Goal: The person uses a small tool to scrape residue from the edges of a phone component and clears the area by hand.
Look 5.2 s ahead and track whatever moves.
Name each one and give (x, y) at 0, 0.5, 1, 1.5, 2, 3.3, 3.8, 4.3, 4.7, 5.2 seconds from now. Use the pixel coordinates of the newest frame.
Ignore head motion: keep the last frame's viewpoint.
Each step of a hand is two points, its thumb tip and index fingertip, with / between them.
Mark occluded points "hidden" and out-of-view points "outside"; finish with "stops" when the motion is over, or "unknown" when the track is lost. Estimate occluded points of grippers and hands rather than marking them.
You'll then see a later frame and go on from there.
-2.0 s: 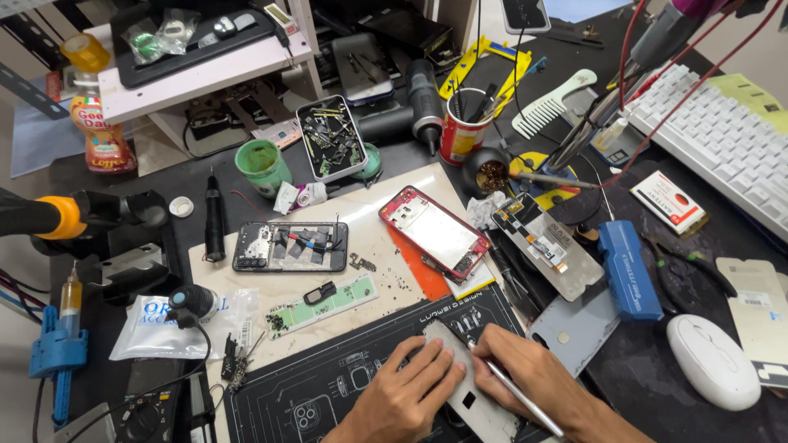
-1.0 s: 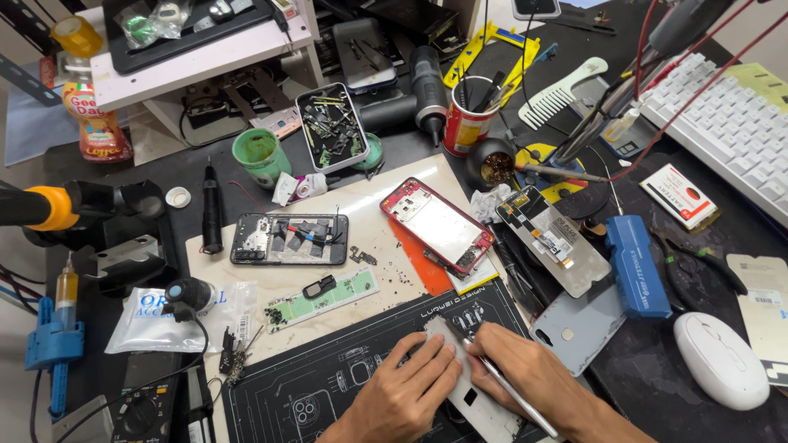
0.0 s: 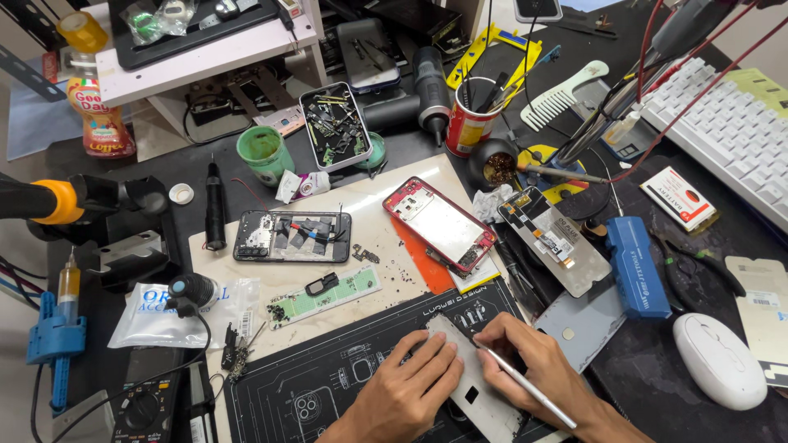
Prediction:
silver craft knife: (524, 383) (526, 386) (513, 375) (527, 384) (512, 387) (523, 400) (527, 399) (536, 396) (536, 401) (535, 402)
right hand: (482, 358)/(484, 344) (482, 360)/(488, 349) (476, 356)/(483, 341) (482, 357)/(487, 345) (477, 363)/(483, 348) (486, 377)/(491, 361) (493, 382)/(501, 369) (505, 374)/(507, 358) (504, 384)/(510, 374) (501, 389)/(505, 372)

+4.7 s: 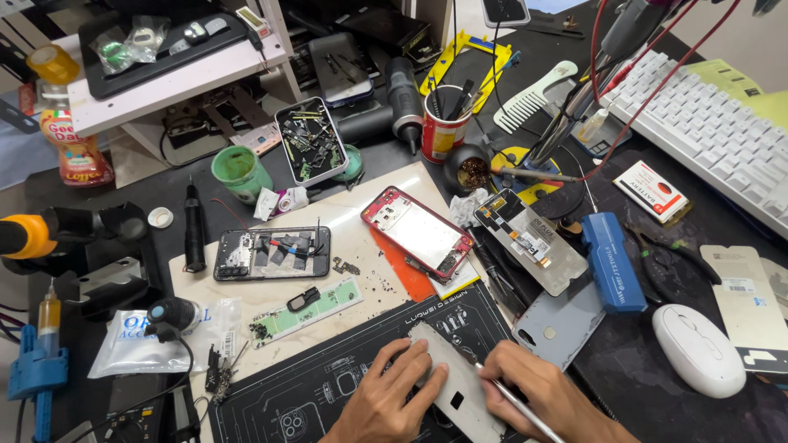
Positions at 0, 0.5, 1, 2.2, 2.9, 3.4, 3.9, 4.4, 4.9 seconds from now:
right hand: (486, 388)/(490, 377) (483, 393)/(485, 376) (480, 390)/(479, 373) (483, 391)/(473, 374) (473, 382)/(478, 371) (472, 381)/(477, 374) (480, 377)/(481, 359) (484, 388)/(481, 372) (481, 380)/(482, 367)

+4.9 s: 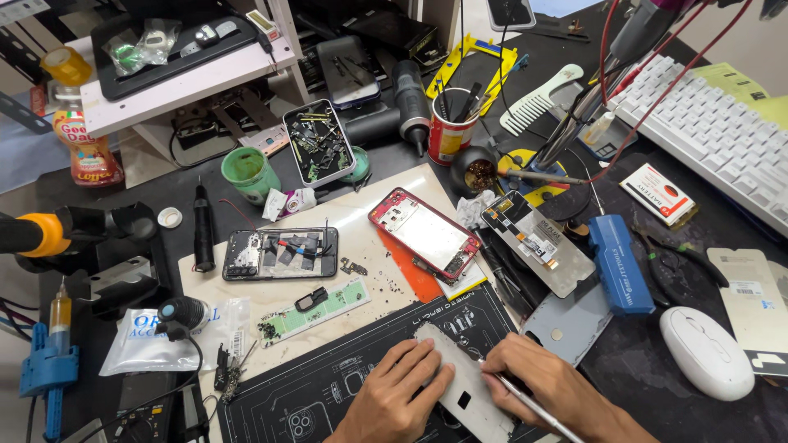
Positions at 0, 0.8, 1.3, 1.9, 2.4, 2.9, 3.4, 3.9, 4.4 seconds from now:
silver craft knife: (531, 401) (501, 386) (502, 380) (516, 369) (512, 331) (501, 362) (500, 373) (517, 347) (522, 351)
left hand: (436, 387)/(444, 368) (436, 387)/(444, 368) (438, 387)/(444, 369) (442, 394)/(454, 375) (448, 401)/(462, 382) (443, 394)/(454, 377) (441, 394)/(454, 377) (438, 397)/(452, 377) (433, 382)/(444, 368)
right hand: (489, 381)/(491, 368) (460, 364)/(468, 352) (460, 361)/(461, 349) (463, 336)/(457, 319) (455, 331)/(455, 326) (463, 327)/(463, 318) (463, 328)/(469, 324) (473, 316)/(478, 326) (466, 324)/(478, 320)

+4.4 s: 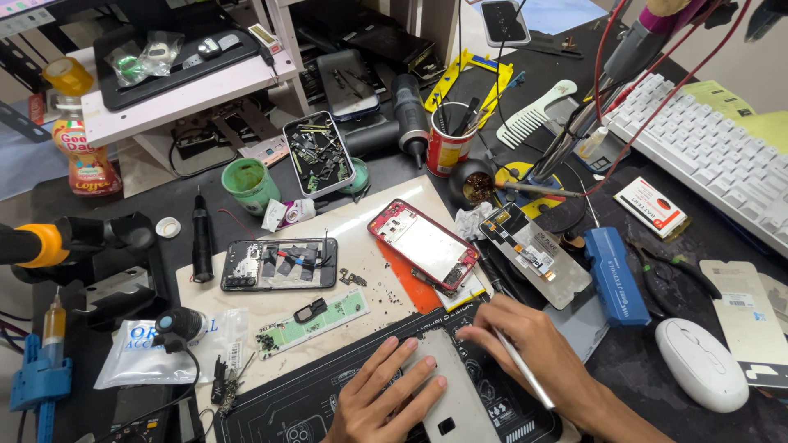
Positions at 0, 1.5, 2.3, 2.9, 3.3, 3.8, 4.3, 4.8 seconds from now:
silver craft knife: (521, 363) (505, 410) stops
right hand: (464, 336)/(476, 331) (472, 392)/(475, 377) (475, 397)/(476, 382) (475, 395)/(477, 382) (474, 396)/(475, 383) (472, 391)/(474, 376) (475, 397)/(476, 384) (474, 396)/(476, 383)

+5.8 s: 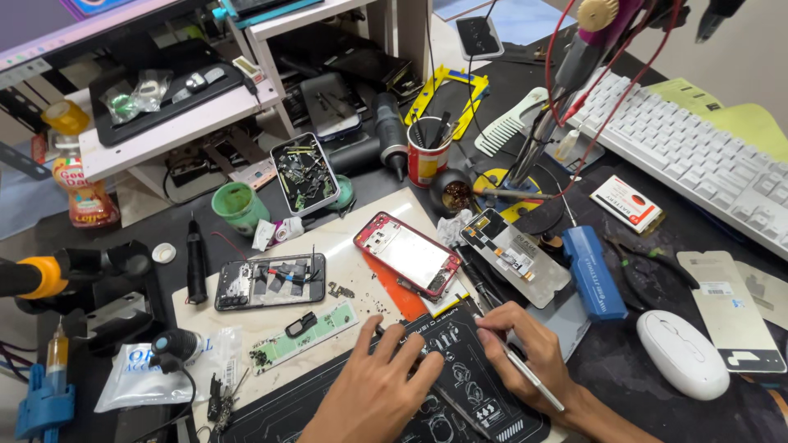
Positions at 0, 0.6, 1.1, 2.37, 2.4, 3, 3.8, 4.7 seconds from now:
gray phone frame plate: (443, 394) (460, 387) (457, 397) (392, 366) (391, 366) (387, 352) (383, 357) (387, 365)
silver craft knife: (524, 372) (527, 367) (516, 378) (486, 379) (482, 377) (459, 378) (459, 390) hidden
left hand: (422, 377)/(429, 356) (414, 380)/(431, 365) (422, 396)/(434, 376) (424, 391)/(392, 325) (425, 393)/(405, 330) (397, 387)/(386, 312) (386, 392)/(388, 311) (373, 404)/(404, 331)
right hand: (485, 334)/(485, 323) (481, 337)/(481, 326) (458, 357)/(484, 354) (454, 383)/(466, 366) (453, 387)/(465, 369) (449, 404)/(457, 391) (447, 403)/(469, 414) (440, 422)/(455, 426)

